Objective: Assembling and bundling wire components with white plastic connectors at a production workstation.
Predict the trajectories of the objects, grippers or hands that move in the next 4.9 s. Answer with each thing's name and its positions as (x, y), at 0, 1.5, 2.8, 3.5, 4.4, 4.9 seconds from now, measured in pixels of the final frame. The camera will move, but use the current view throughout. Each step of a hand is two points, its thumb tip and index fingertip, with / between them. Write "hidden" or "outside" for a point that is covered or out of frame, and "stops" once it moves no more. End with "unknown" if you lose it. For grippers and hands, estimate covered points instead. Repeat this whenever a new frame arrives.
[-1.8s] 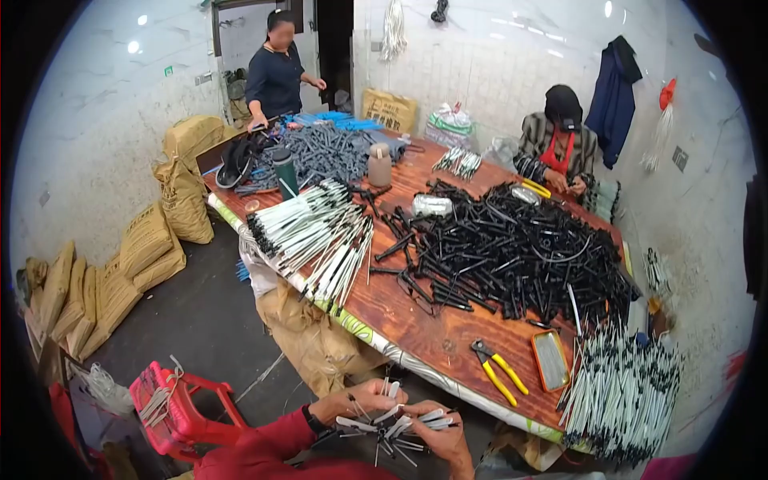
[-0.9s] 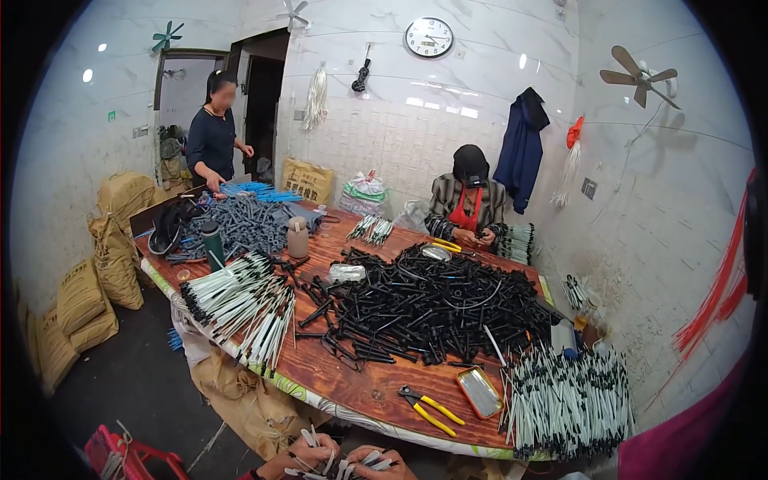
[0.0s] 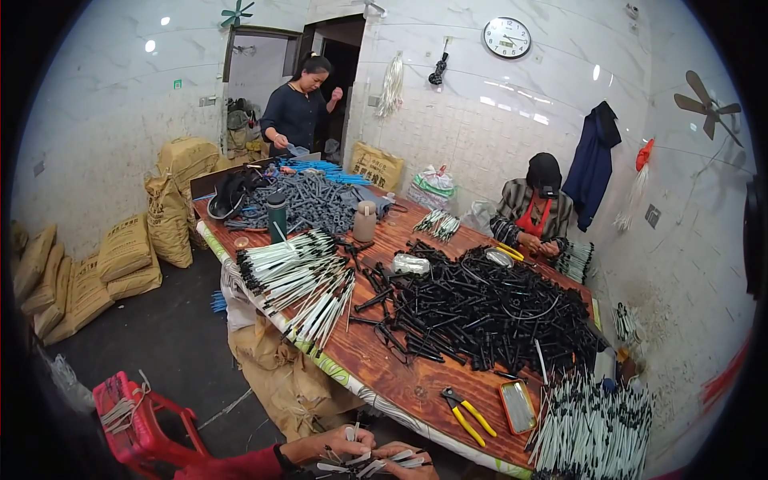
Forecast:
left hand: (366, 451)/(361, 454) (350, 441)/(354, 444) (348, 461)/(354, 463) (349, 460)/(355, 465) (354, 460)/(352, 460) (357, 454)/(354, 452)
right hand: (381, 462)/(379, 454) (389, 467)/(389, 469) (385, 473)/(382, 466) (388, 476)/(376, 464) (367, 475)/(364, 463) (368, 469)/(365, 456)

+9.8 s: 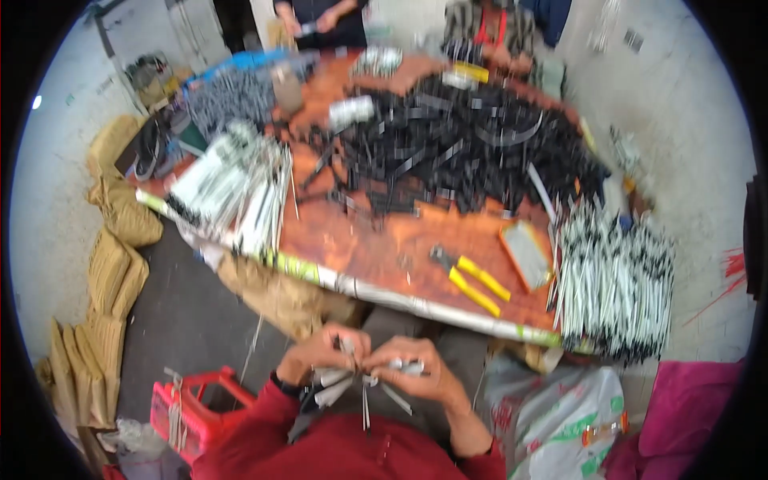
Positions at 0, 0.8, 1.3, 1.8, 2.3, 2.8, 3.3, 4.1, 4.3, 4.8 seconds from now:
bundle of white ribs with black tips: (364, 373) (371, 364) (375, 359) (386, 354) (388, 350) (379, 344) (379, 358) (382, 352) (379, 353) (374, 364)
left hand: (354, 369)/(356, 364) (373, 355)/(375, 345) (376, 346)/(383, 319) (373, 362)/(378, 339) (386, 364)/(381, 347) (366, 341)/(371, 341) (377, 364)/(374, 350) (376, 359)/(374, 348) (376, 361)/(376, 350) (370, 371)/(376, 358)
right hand: (376, 373)/(368, 361) (383, 364)/(377, 351) (384, 357)/(377, 345) (389, 349)/(385, 342) (389, 347)/(388, 339) (382, 348)/(385, 340) (381, 359)/(388, 352) (424, 360)/(427, 312) (429, 346)/(432, 302) (377, 373)/(382, 357)

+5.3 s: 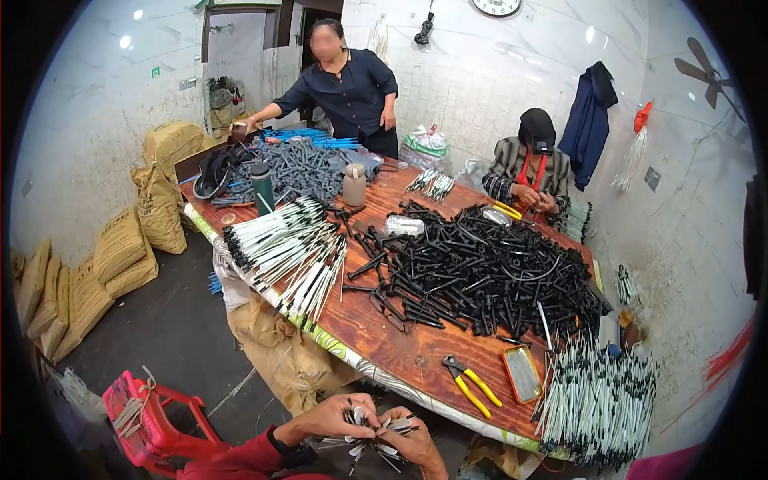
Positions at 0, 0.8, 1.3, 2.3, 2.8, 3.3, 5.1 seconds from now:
bundle of white ribs with black tips: (374, 434) (391, 441) (391, 443) (385, 449) (388, 440) (382, 444) (393, 443)
left hand: (372, 436)/(377, 427) (396, 439)/(392, 430) (385, 440)/(388, 434) (380, 450)/(383, 443) (378, 442)/(377, 434) (374, 446)/(377, 434) (384, 440)/(389, 435)
right hand: (375, 433)/(382, 424) (395, 431)/(395, 428) (396, 439)/(396, 437) (394, 446)/(394, 445) (387, 446)/(391, 437) (379, 450)/(387, 439) (394, 444)/(398, 435)

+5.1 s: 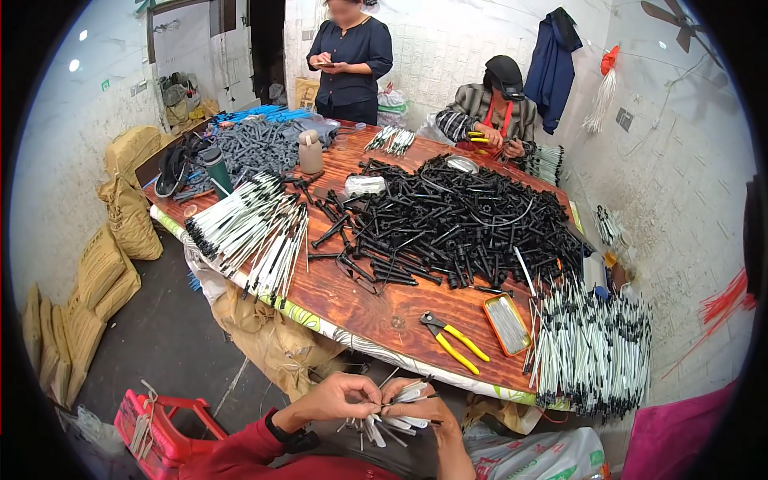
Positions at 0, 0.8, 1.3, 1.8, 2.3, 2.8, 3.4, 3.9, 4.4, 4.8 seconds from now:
left hand: (372, 413)/(376, 407) (371, 415)/(374, 410) (370, 418)/(373, 414) (368, 414)/(372, 410) (368, 407)/(368, 410) (367, 418)/(367, 415) (363, 423)/(364, 416) (357, 383)/(359, 375) (366, 292)/(362, 285) (350, 265)/(346, 259)

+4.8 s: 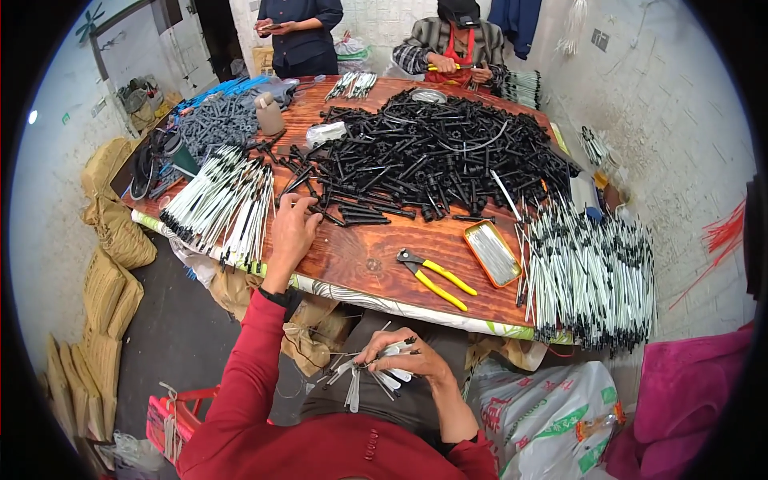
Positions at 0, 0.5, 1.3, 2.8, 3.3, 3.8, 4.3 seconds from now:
black plastic runner tube: hidden hidden (393, 231) (374, 234) (379, 224) (383, 228) hidden
left hand: (319, 215)/(315, 209) (410, 225)/(417, 212) (395, 242)/(395, 234) (373, 242)/(376, 227) (375, 237)/(378, 215) (403, 202)/(407, 187) (394, 226)/(397, 193)

